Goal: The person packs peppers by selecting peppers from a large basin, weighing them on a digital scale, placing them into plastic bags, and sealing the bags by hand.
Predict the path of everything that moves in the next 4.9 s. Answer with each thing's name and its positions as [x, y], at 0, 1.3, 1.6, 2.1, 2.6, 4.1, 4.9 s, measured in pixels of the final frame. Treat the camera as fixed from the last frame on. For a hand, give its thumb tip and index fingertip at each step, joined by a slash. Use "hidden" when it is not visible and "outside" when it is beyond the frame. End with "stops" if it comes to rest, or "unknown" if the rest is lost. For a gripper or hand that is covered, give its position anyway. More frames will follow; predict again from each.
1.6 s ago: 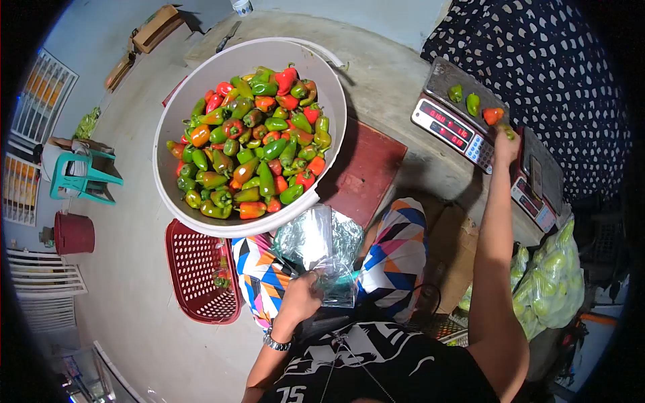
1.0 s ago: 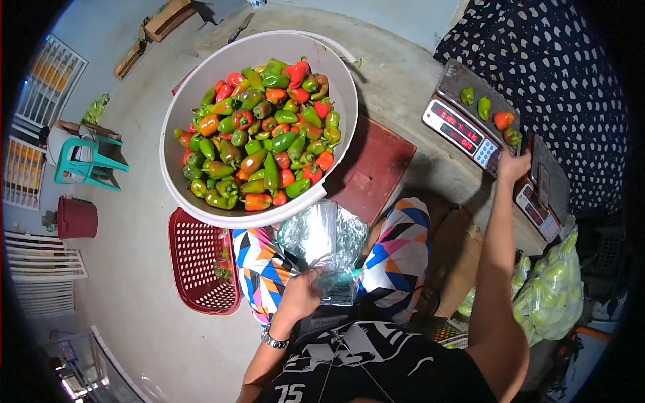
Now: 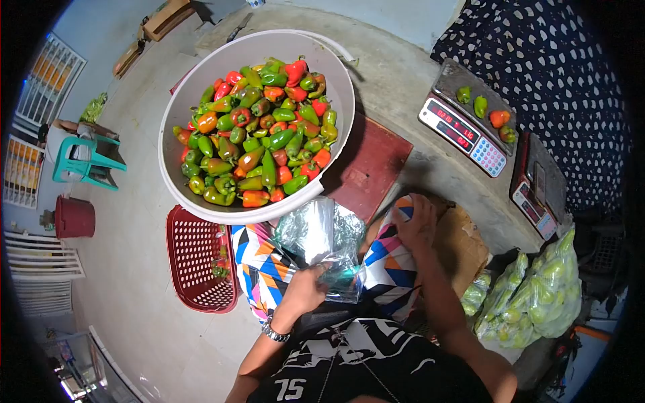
brownish-green pepper: [508, 134] [422, 207] [423, 205] [306, 119] hidden hidden hidden
clear plastic bag: [340, 278] [338, 280] [339, 281] [327, 284] stops
left hand: [323, 287]/[330, 263] [322, 289]/[328, 265] [322, 288]/[328, 264] [309, 290]/[312, 266] [304, 288]/[308, 266] [304, 285]/[308, 267] [308, 288]/[313, 268]
right hand: [402, 207]/[419, 194] [415, 210]/[429, 193] [414, 207]/[430, 192] [339, 109]/[328, 116] [330, 120]/[328, 115] [274, 152]/[269, 144] [277, 171]/[273, 151]

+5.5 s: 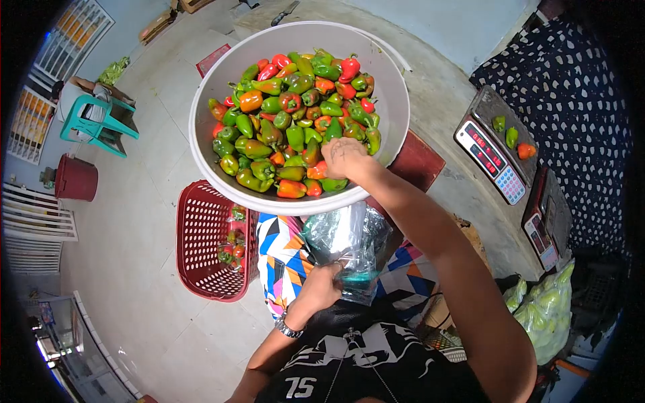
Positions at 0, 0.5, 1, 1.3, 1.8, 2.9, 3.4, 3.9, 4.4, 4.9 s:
stubby green pepper: [500, 124] [500, 124] [500, 124] [500, 124] [500, 124] [326, 162] [325, 167] [315, 181] stops
small red-green pepper: hidden hidden [386, 118] [523, 154] [531, 164] stops
clear plastic bag: [358, 281] [349, 281] [356, 281] [364, 283] [367, 283] [372, 279] [372, 283] [367, 282] [355, 279] [358, 281]
left hand: [337, 283]/[345, 263] [328, 281]/[335, 258] [333, 281]/[342, 261] [345, 283]/[353, 263] [348, 283]/[358, 263] [356, 281]/[365, 260] [353, 288]/[363, 266] [348, 285]/[357, 265] [335, 281]/[342, 258] [336, 284]/[343, 262]
right hand: [326, 171]/[332, 154] [277, 116]/[284, 101] [400, 113]/[379, 108] [524, 151]/[524, 157] [525, 162]/[538, 166] [329, 175]/[323, 151] [323, 175]/[332, 158] [330, 158]/[328, 149] [352, 87]/[361, 66] [360, 73]/[355, 58]

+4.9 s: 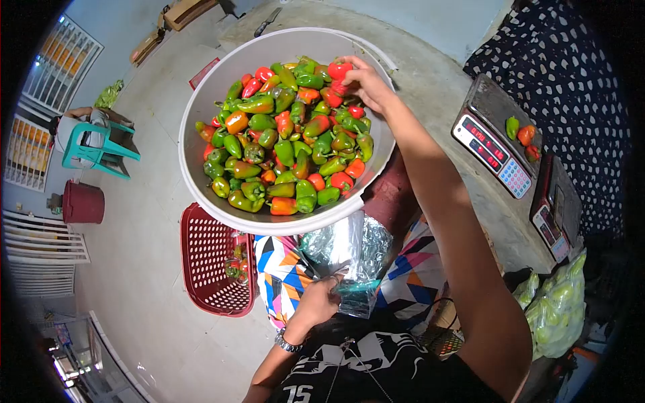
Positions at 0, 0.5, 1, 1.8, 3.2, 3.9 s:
tapered green pepper: [512, 127] [512, 127] [512, 127] [513, 127] [329, 174] [329, 174]
bright red pepper: [340, 71] [487, 99] [501, 116] stops
clear plastic bag: [357, 294] [370, 294] [368, 294] [370, 292] [372, 299] [371, 287]
left hand: [334, 298]/[341, 275] [352, 296]/[360, 276] [352, 295]/[359, 276] [353, 295]/[363, 274] [354, 301]/[365, 279] [355, 294]/[358, 272]
right hand: [341, 79]/[335, 64] [483, 104]/[491, 98] [497, 119]/[510, 116] [510, 128]/[523, 120] [332, 179]/[352, 144] [530, 129]/[549, 142]

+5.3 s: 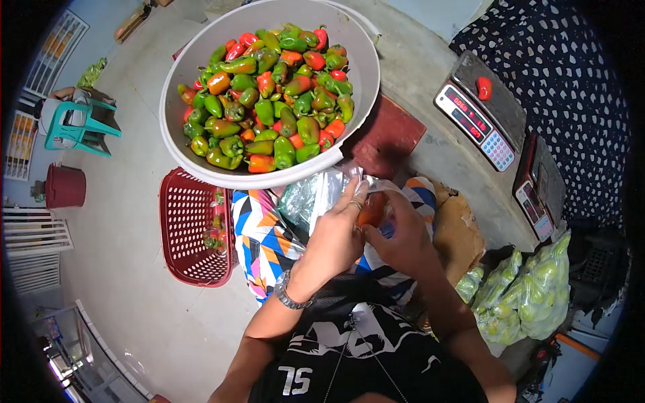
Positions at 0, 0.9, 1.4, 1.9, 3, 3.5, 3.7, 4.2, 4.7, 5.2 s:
orange-red pepper: [372, 211] hidden hidden hidden hidden hidden hidden hidden [383, 319] [358, 284]
bright red pepper: [484, 89] [484, 89] [484, 89] [484, 89] [484, 86] [423, 178] [373, 220] [371, 204] [364, 220] [360, 231]
pair of green peppers: hidden hidden [356, 45] [507, 113] hidden [507, 114] stops
clear plastic bag: [375, 207] [384, 224] [388, 226] [387, 216] [378, 201] [369, 205] [370, 216] [368, 210] [359, 232] [346, 202]
left hand: [355, 230]/[366, 183] [356, 252]/[381, 208] [356, 252]/[380, 203] [369, 246]/[389, 203] [362, 235]/[378, 195] [351, 233]/[362, 183] [349, 241]/[365, 188] [348, 220]/[322, 196] [395, 191]/[372, 173] [349, 214]/[336, 158]
right hand: [369, 225]/[377, 191] [320, 115]/[318, 88] [354, 47]/[351, 31] [515, 90]/[511, 96] [486, 90]/[503, 77] [437, 161]/[407, 145] [379, 204]/[362, 206] [424, 237]/[420, 217] [386, 219]/[380, 185] [337, 197]/[333, 201]

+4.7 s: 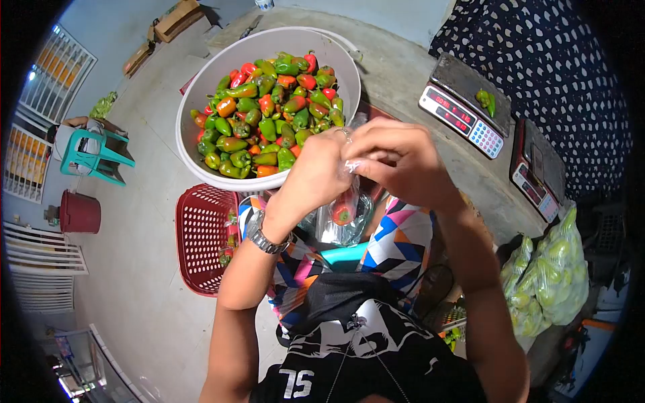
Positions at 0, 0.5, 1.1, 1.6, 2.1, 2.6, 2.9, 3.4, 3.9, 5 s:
orange-red pepper: [342, 215] [336, 223] [319, 245] [329, 245] [315, 256] [348, 96] [344, 270] [322, 216] [422, 186] [373, 275]
small red-green pepper: hidden hidden hidden [353, 219] [365, 235] [380, 255] [390, 268] hidden hidden hidden
bright red pepper: [350, 193] [350, 209] [342, 241] [331, 220] [331, 241] [373, 122] [377, 231] [331, 199] [393, 212] [383, 237]
clear plastic bag: [343, 196] [336, 185] [344, 204] [339, 215] [326, 241] [363, 115] [362, 244] [333, 196] [414, 197] [386, 248]
left hand: [371, 164]/[350, 152] [337, 190]/[323, 148] [355, 231]/[360, 227] [326, 199]/[329, 211] [328, 226]/[329, 235] [370, 152]/[378, 135] [388, 191]/[392, 187] [315, 176]/[319, 172] [382, 187]/[388, 181] [369, 213]/[374, 210]
right hand: [359, 177]/[348, 149] [330, 185]/[328, 190] [336, 164]/[341, 191] [423, 127]/[416, 147] [363, 229]/[368, 220] [400, 207]/[387, 247] [382, 195]/[367, 204] [356, 182]/[358, 183] [384, 202]/[372, 220] [372, 219]/[360, 225]

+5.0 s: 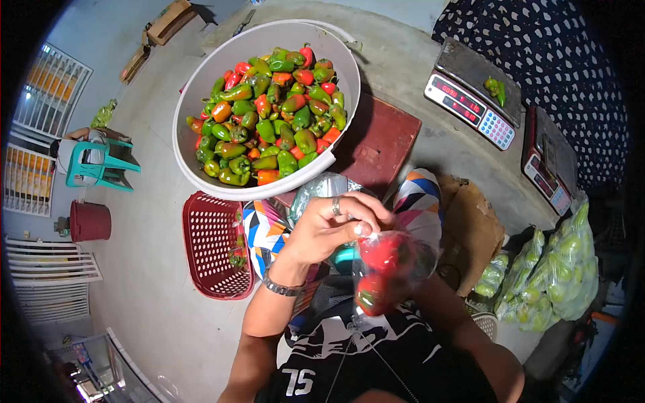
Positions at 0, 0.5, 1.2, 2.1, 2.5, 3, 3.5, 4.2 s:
bright red pepper: [385, 253] [361, 213] [355, 226] [359, 213] hidden hidden hidden hidden
clear plastic bag: [388, 267] [355, 213] [353, 222] [355, 213] [352, 215] [345, 215] stops
left hand: [368, 233]/[374, 229] [352, 215]/[353, 206] [352, 217]/[360, 209] [350, 207]/[351, 202] [350, 213]/[352, 208] [342, 215]/[345, 210] stops
right hand: [373, 234]/[361, 240] [365, 213]/[366, 209] [367, 215]/[369, 217] [361, 216]/[362, 208] [353, 221]/[356, 210] [349, 219]/[350, 210] [350, 217]/[352, 210] [349, 213]/[352, 209]

